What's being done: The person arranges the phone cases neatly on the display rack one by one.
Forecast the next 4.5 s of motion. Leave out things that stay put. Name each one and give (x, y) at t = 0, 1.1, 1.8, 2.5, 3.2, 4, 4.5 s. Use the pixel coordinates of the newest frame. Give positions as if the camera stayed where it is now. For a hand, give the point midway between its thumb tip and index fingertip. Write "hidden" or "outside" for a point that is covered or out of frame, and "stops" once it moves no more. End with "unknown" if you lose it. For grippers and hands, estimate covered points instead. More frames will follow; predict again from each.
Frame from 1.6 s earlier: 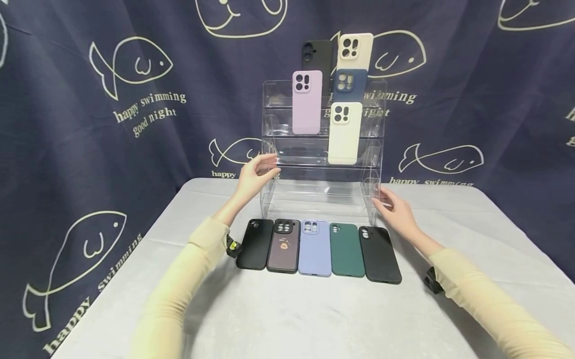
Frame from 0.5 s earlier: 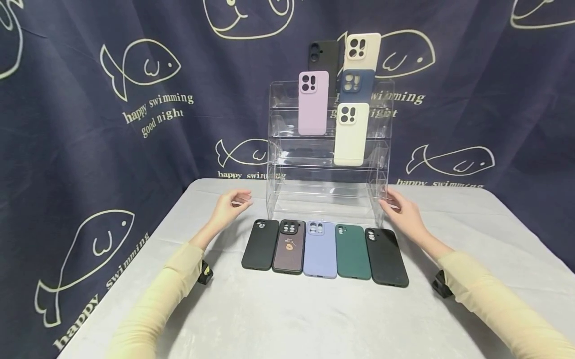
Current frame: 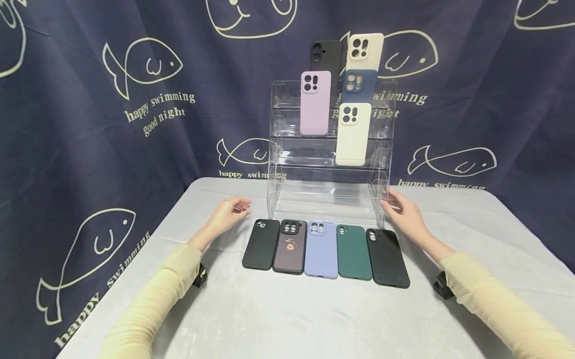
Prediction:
black phone case with square camera cutout: (261, 244) (260, 250) (257, 251) (258, 240) (258, 229) (276, 201) (284, 177)
left hand: (254, 208) (265, 229) (258, 228) (258, 215) (256, 200) (268, 175) (276, 151)

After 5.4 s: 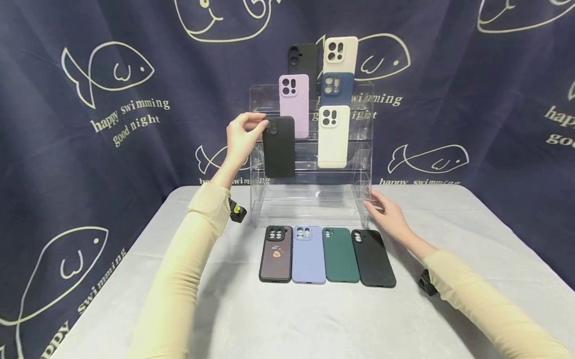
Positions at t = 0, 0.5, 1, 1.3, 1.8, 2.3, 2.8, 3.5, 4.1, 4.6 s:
black phone case with square camera cutout: (279, 147) (285, 132) (290, 129) (294, 136) stops
left hand: (271, 118) (275, 102) (279, 103) (286, 110) (285, 114) (281, 129) (281, 152) (276, 185) (269, 204) (269, 215)

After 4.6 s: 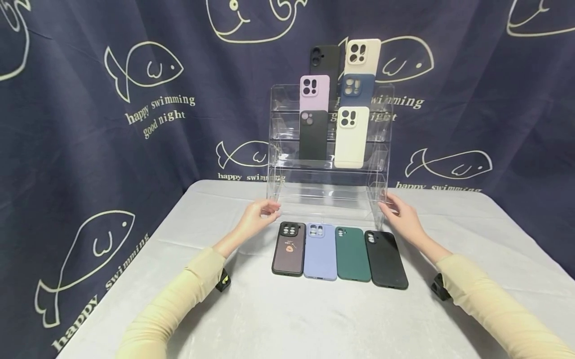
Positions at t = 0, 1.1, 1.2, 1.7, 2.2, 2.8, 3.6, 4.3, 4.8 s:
brown phone case with cartoon print: (289, 248) (288, 257) (287, 258) (287, 258) (288, 260) (289, 246) (291, 235) (304, 210) (314, 200)
left hand: (284, 211) (292, 232) (292, 233) (291, 235) (288, 237) (290, 220) (291, 207) (300, 184) (310, 173)

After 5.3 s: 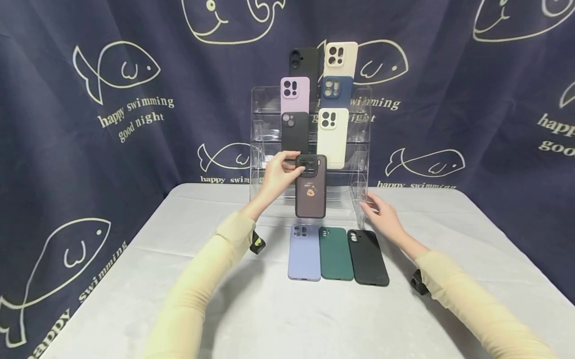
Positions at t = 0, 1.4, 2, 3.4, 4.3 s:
brown phone case with cartoon print: (311, 186) (329, 165) stops
left hand: (307, 160) (327, 141) (324, 146) (304, 194) (301, 218)

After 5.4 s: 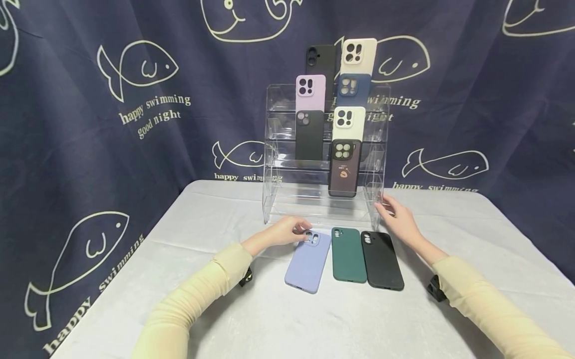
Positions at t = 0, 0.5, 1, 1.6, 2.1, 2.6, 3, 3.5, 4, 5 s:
periwinkle blue phone case: (308, 261) (308, 266) (307, 265) (305, 248) (305, 215) (307, 181) (306, 163) (307, 160) (308, 166) (308, 167)
left hand: (315, 235) (313, 240) (312, 239) (306, 219) (302, 188) (301, 155) (300, 135) (301, 136) (303, 142) (285, 165)

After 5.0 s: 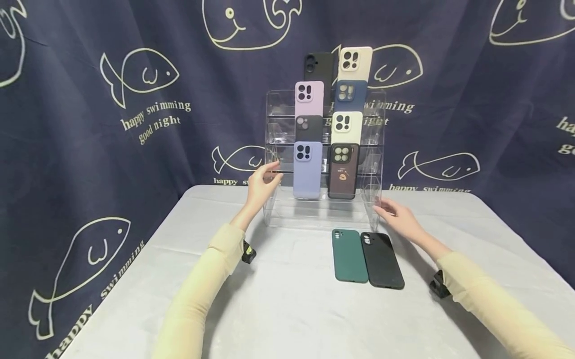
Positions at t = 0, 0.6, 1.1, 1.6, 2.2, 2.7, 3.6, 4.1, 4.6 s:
black phone case with oval camera cutout: (382, 260) (382, 260) (382, 260) (383, 262) (385, 257) (382, 239) (349, 202) (330, 192) (314, 193)
left hand: (285, 168) (270, 183) (269, 198) stops
right hand: (383, 203) (385, 228) (386, 239) (389, 245) (398, 231) (399, 213) (370, 178) (350, 170) (332, 171)

